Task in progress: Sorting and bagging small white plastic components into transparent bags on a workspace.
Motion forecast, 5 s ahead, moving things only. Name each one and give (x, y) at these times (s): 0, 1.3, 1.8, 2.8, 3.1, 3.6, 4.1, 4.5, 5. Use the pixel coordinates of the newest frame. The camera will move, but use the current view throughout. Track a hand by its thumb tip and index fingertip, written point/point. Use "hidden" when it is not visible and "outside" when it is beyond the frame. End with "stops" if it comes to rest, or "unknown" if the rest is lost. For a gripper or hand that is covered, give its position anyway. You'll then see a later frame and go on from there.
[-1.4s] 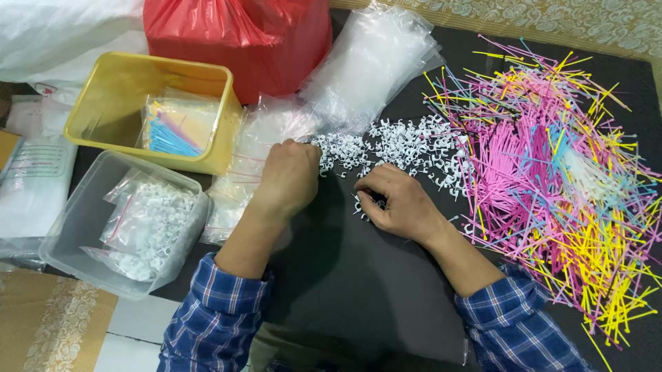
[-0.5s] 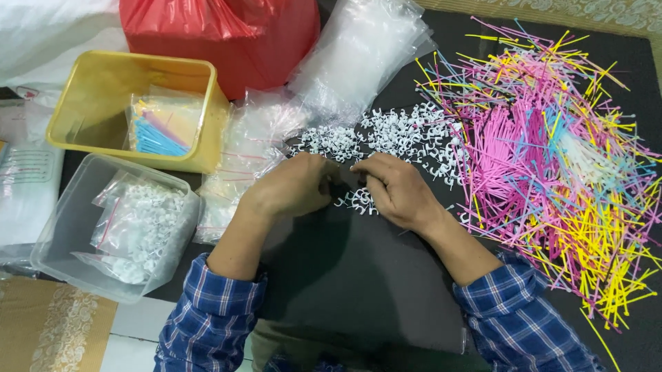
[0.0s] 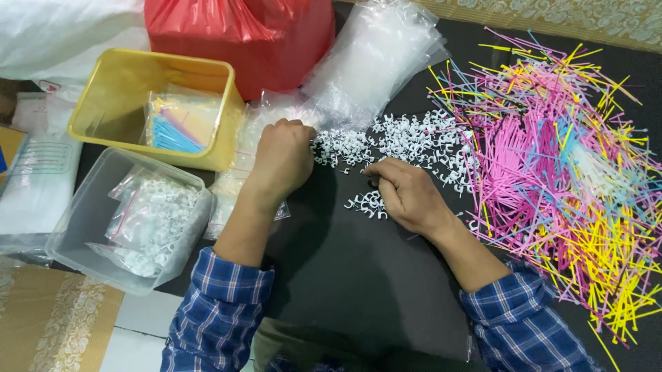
left hand: (301, 153)/(309, 144) (358, 175)/(354, 163) (358, 168)/(362, 151) (369, 171)/(373, 157) (371, 173)/(374, 158) (371, 172)/(374, 157) (354, 182)/(355, 184) (367, 190)/(371, 184) (356, 156)/(364, 151)
right hand: (384, 176)/(363, 173) (402, 154)/(401, 146) (454, 138)/(451, 127) (410, 146)/(408, 138) (411, 143)/(410, 139) (404, 144)/(403, 138) (383, 193)/(374, 190) (403, 156)/(401, 145) (393, 132)/(392, 127)

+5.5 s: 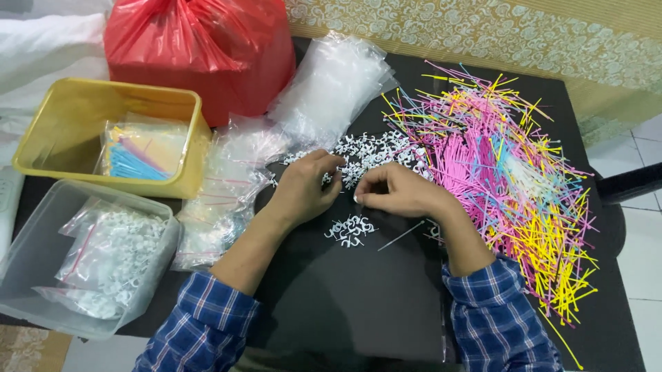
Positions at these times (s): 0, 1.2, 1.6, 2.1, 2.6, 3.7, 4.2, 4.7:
left hand: (339, 176)/(344, 165) (338, 179)/(345, 171) (338, 178)/(344, 170) (338, 178)/(343, 171) (339, 179)/(344, 173) (353, 195)/(359, 192) (347, 196)/(353, 187) (340, 240)/(349, 209)
right hand: (362, 204)/(358, 206) (364, 158)/(362, 152) (362, 155)/(362, 157) (360, 163)/(361, 160) (367, 148)/(366, 148) (388, 168)/(388, 163) (375, 202)/(374, 200) (373, 240)/(362, 212)

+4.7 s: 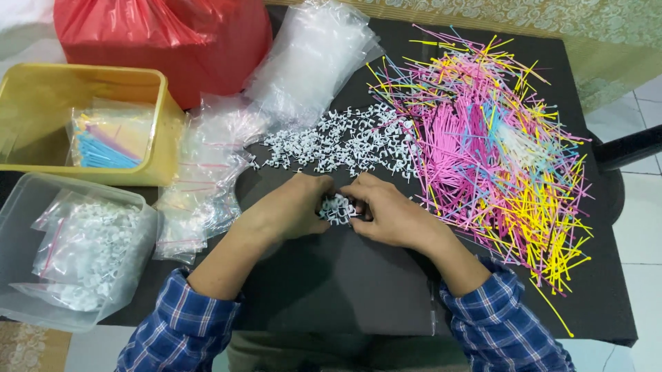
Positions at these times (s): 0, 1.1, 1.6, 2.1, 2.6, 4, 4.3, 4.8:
left hand: (323, 223)/(332, 191) (330, 184)/(340, 168) (352, 163)/(360, 157) (350, 155)/(354, 150) (345, 153)/(352, 149) (347, 150)/(350, 147) (333, 196)/(341, 196) (325, 238)/(334, 199)
right hand: (356, 222)/(344, 194) (373, 153)/(371, 145) (374, 155)/(371, 146) (374, 152)/(371, 147) (374, 160)/(368, 156) (370, 150)/(368, 147) (358, 196)/(350, 196) (356, 232)/(351, 209)

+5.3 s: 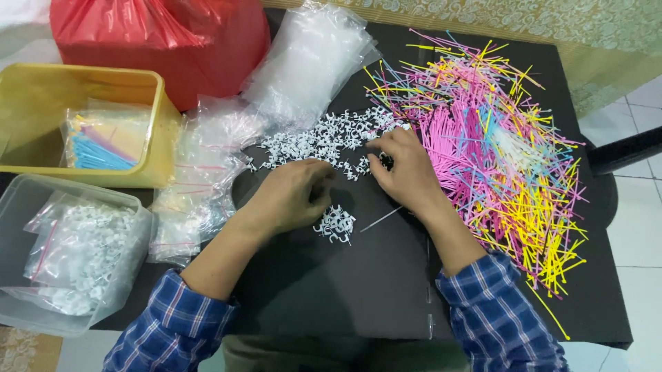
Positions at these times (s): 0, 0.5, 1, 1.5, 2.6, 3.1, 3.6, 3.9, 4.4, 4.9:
left hand: (325, 195)/(334, 178) (325, 186)/(333, 174) (339, 194)/(340, 181) (325, 193)/(334, 189) (321, 204)/(327, 195) (315, 228)/(326, 200) (325, 230)/(337, 202) (323, 195)/(323, 176) (231, 145)/(233, 145) (273, 120)/(276, 110)
right hand: (371, 157)/(367, 148) (359, 148)/(357, 143) (347, 188)/(345, 189) (372, 151)/(375, 138) (368, 157)/(360, 151) (353, 202)/(344, 195) (344, 241)/(340, 207) (341, 230)/(338, 200) (338, 207)/(340, 193) (345, 187)/(345, 174)

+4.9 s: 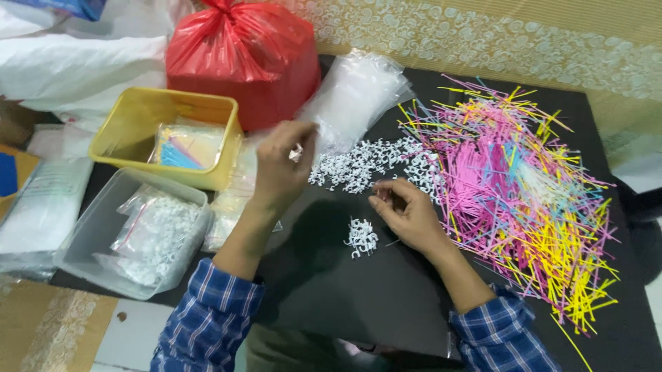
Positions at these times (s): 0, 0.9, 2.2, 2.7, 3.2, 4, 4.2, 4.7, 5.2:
small clear zip bag: (303, 145) (377, 201) (365, 195) (350, 180) (353, 187) (364, 202) (365, 200) (354, 182) (353, 183)
small bunch of white plastic clips: (361, 238) (361, 238) (361, 238) (361, 238) (349, 240) (355, 234) (355, 234) (355, 234) (346, 236)
left hand: (316, 136)/(319, 128) (382, 224)/(390, 171) (376, 214)/(376, 177) (364, 199)/(359, 166) (363, 205)/(365, 173) (373, 221)/(376, 188) (372, 219)/(376, 186) (366, 198)/(363, 167) (363, 198)/(362, 167)
right hand: (371, 199)/(372, 189) (384, 184)/(375, 189) (376, 191)/(380, 180) (359, 246)/(357, 205) (359, 237)/(354, 237) (379, 202)/(375, 190) (380, 201)/(373, 191) (373, 214)/(363, 202) (348, 246)/(347, 234)

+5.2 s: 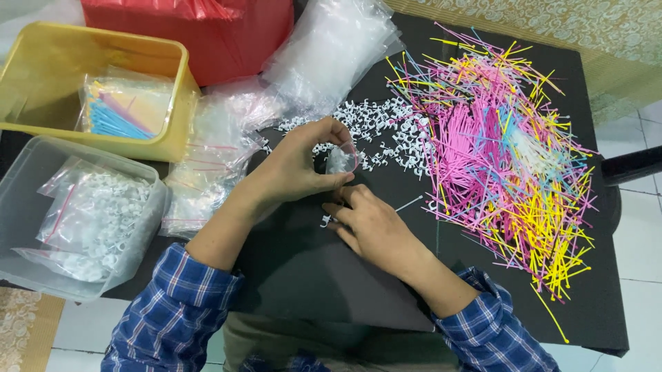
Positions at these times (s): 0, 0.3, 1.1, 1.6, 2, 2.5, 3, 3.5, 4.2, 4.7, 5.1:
small clear zip bag: (342, 160) (341, 163) (353, 182) (348, 162) (350, 165) (350, 167) (354, 176) (355, 173) (353, 170) (352, 178) (348, 169)
small bunch of white plastic clips: (333, 219) (337, 219) (356, 225) (356, 225) (346, 218) (342, 217) (349, 219) (349, 219) (341, 220) stops
left hand: (354, 178)/(354, 142) (353, 181)/(356, 145) (364, 201)/(370, 164) (358, 182)/(358, 146) (359, 183)/(361, 149) (360, 188)/(362, 152) (366, 195)/(370, 158) (366, 193)/(366, 156) (368, 193)/(364, 154) (364, 196)/(364, 159) (365, 190)/(361, 153)
right hand: (334, 229)/(333, 215) (338, 222)/(334, 221) (373, 180)/(366, 169) (363, 234)/(357, 184) (354, 229)/(352, 219) (354, 219)/(351, 213) (382, 186)/(375, 177) (383, 208)/(373, 180) (364, 227)/(357, 216) (379, 199)/(378, 192) (379, 206)/(375, 193)

